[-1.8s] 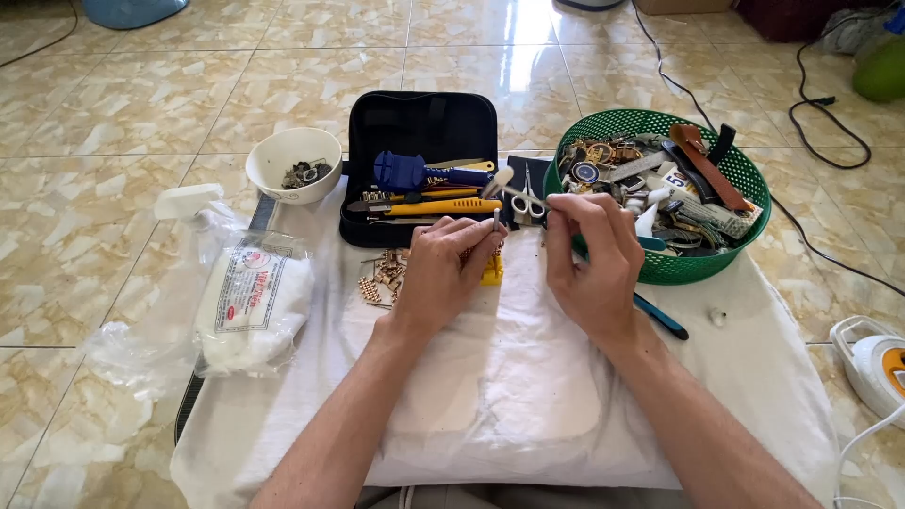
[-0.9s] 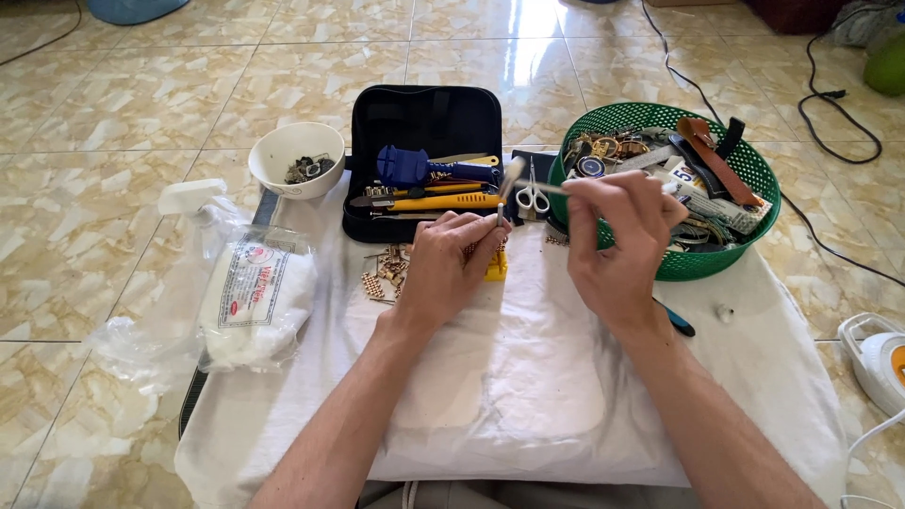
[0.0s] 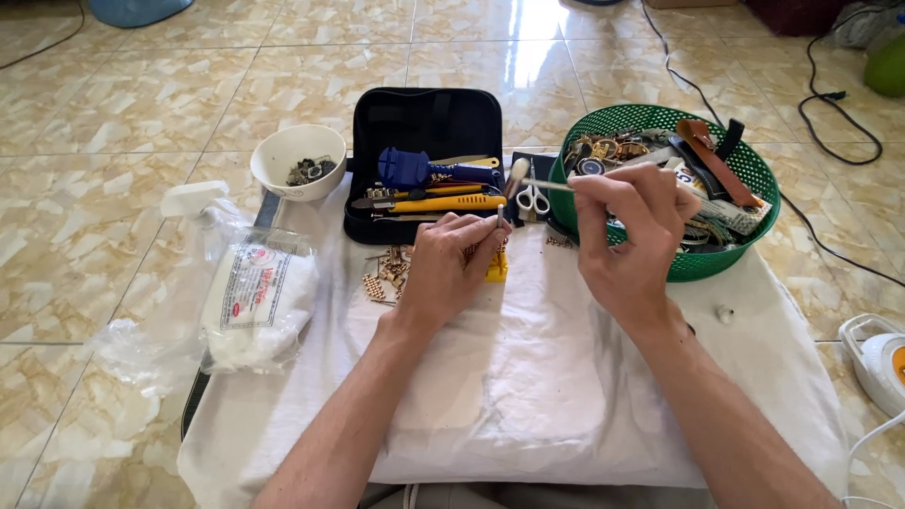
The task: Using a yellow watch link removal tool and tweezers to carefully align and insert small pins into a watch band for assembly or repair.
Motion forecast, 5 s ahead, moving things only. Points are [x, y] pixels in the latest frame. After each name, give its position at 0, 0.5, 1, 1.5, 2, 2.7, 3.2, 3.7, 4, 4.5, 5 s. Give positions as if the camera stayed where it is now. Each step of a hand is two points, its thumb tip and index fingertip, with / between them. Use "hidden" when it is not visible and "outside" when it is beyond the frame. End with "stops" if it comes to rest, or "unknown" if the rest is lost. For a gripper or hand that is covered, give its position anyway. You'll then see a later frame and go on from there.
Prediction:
small watchmaker's hammer: [546, 184] [531, 195] [538, 188] [538, 184] [510, 201] [494, 215] [494, 217] [455, 255] hidden hidden hidden
metal pin punch: [501, 216] [500, 219] [501, 218] [501, 220] [490, 218] [446, 192] [400, 178] [403, 180] [440, 191] [414, 192] [356, 183]
rose gold metal watch band: hidden hidden hidden hidden [491, 248] [466, 233] [430, 219] [432, 222] [452, 234] [439, 242] [408, 230]
left hand: [507, 234]/[511, 222] [506, 236]/[512, 224] [507, 235]/[512, 221] [508, 235]/[510, 218] [499, 234]/[504, 220] [465, 206]/[469, 195] [417, 190]/[421, 180] [426, 190]/[424, 181] [454, 207]/[454, 201] [431, 196]/[424, 207] [383, 176]/[376, 197]
right hand: [579, 184]/[564, 181] [565, 193]/[547, 196] [572, 188]/[557, 186] [572, 187]/[555, 182] [544, 209]/[532, 204] [488, 237]/[486, 235] [494, 251]/[493, 250] [447, 256]/[455, 250] [461, 233]/[464, 232] [450, 239]/[450, 239] [427, 257]/[428, 243]

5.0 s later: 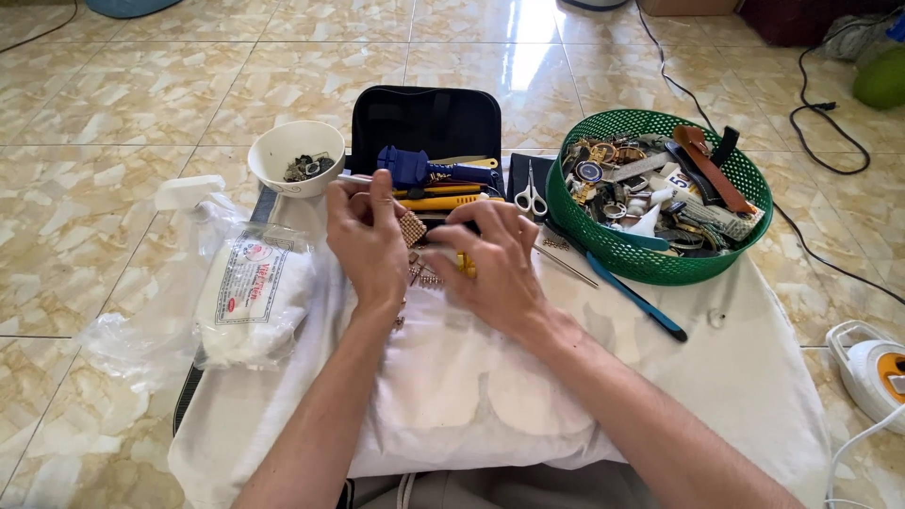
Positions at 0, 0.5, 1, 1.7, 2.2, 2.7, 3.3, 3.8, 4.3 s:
small watchmaker's hammer: hidden [504, 232] [498, 224] stops
metal pin punch: [359, 180] [457, 201] [457, 201] [461, 208] [450, 204] [440, 211] [473, 202] [477, 208] [479, 210]
rose gold metal watch band: [410, 228] [480, 245] [479, 243] [486, 246] [481, 245] [474, 246] [476, 246] stops
left hand: [386, 173]/[379, 194] [489, 199]/[476, 202] [482, 204]/[471, 207] [485, 211]/[478, 212] [467, 202]/[473, 213] [451, 205]/[469, 202] [488, 215]/[480, 200] [487, 221]/[486, 214] [489, 223]/[489, 219]
right hand: [428, 255]/[429, 241] [490, 238]/[489, 230] [495, 238]/[487, 232] [500, 246]/[492, 236] [498, 253]/[492, 231] [489, 248]/[485, 237] [486, 250]/[486, 239] stops

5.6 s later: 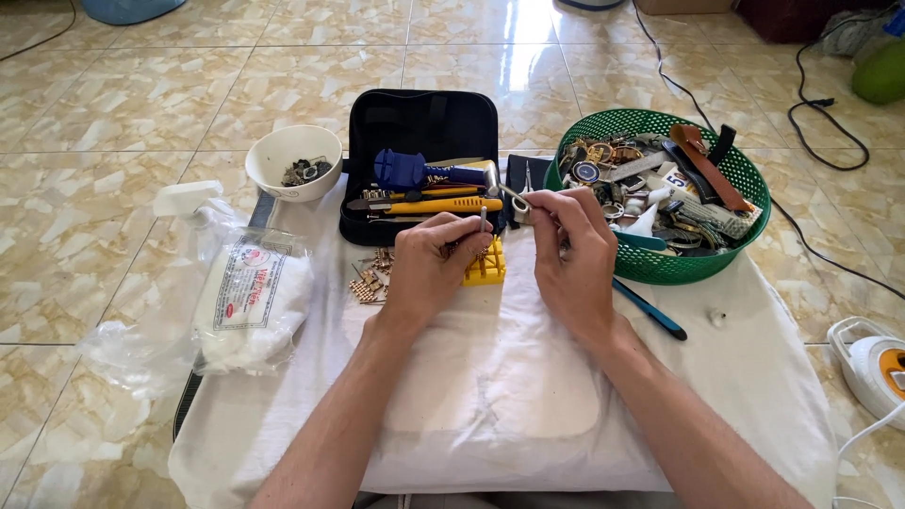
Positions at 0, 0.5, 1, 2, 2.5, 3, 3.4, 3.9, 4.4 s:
small watchmaker's hammer: [512, 194] [509, 200] [507, 206] [498, 208] [501, 210] [505, 207] [505, 210] [512, 196] [514, 194]
right hand: [533, 205]/[524, 195] [534, 205]/[519, 196] [533, 207]/[520, 204] [524, 210]/[513, 208] [527, 211]/[513, 210] [531, 212]/[519, 209] [528, 210]/[519, 211] [537, 198]/[526, 190] [540, 196]/[527, 191]

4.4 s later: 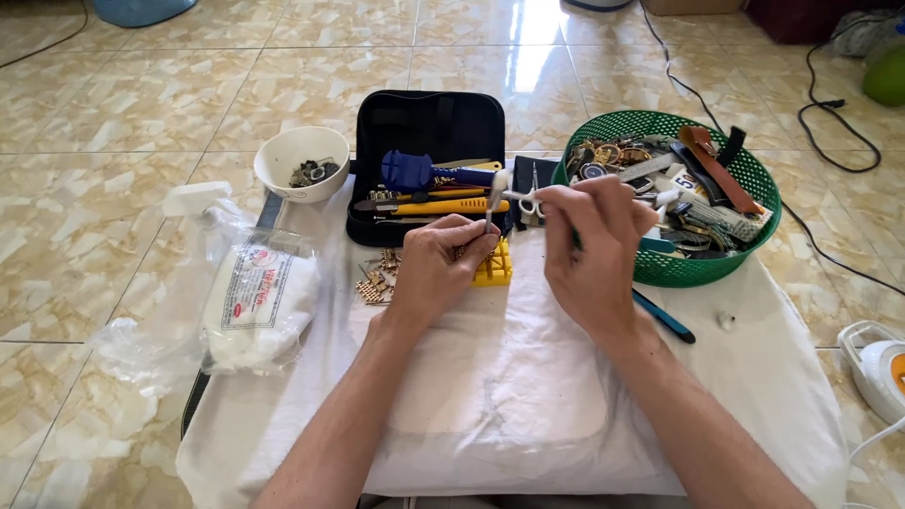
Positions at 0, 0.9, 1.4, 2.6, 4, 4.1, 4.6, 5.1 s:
right hand: [546, 197]/[532, 192] [542, 195]/[531, 187] [548, 194]/[535, 186] [533, 197]/[523, 192] [538, 201]/[514, 197] [541, 194]/[518, 191] [540, 198]/[516, 196] [545, 198]/[529, 194]

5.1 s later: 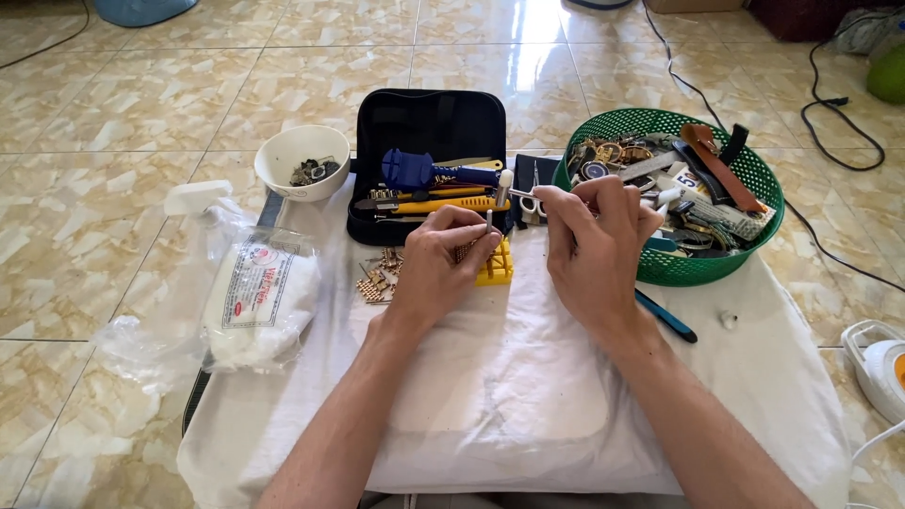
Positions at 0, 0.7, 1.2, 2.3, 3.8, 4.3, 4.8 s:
small watchmaker's hammer: [522, 194] [497, 228] [491, 225] [488, 222] hidden [486, 217] [491, 224]
metal pin punch: [489, 222] [463, 204] [402, 179] [438, 185] [455, 186] [465, 181] [466, 182]
rose gold metal watch band: hidden [475, 237] [436, 217] [465, 244] [476, 232] [477, 242] [481, 244]
left hand: [496, 240]/[498, 229] [484, 221]/[484, 212] [424, 186]/[430, 182] [455, 199]/[466, 200] [460, 197]/[461, 190] [471, 191]/[469, 180] [471, 192]/[470, 183]
right hand: [547, 196]/[531, 192] [515, 229]/[503, 223] [485, 246]/[484, 247] [487, 237]/[483, 230] [466, 248]/[470, 207] [475, 255]/[473, 231] [489, 246]/[489, 230]

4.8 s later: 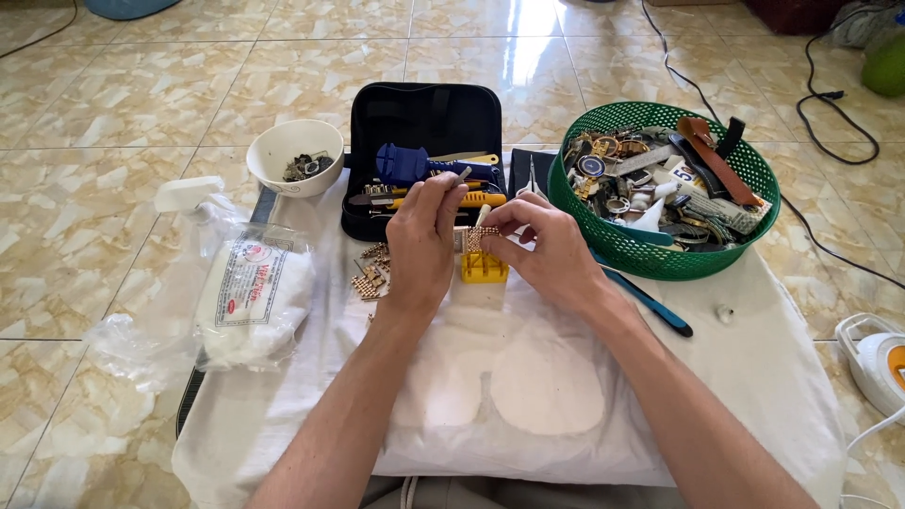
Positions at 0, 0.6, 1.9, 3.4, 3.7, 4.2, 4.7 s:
metal pin punch: [462, 177] [459, 178] [469, 200] [473, 208] [475, 208] [477, 214] [480, 216]
left hand: [468, 187]/[466, 178] [465, 187]/[463, 178] [478, 213]/[483, 200] [488, 221]/[484, 208] [486, 220]/[484, 205] [490, 229]/[484, 216] [491, 227]/[487, 214]

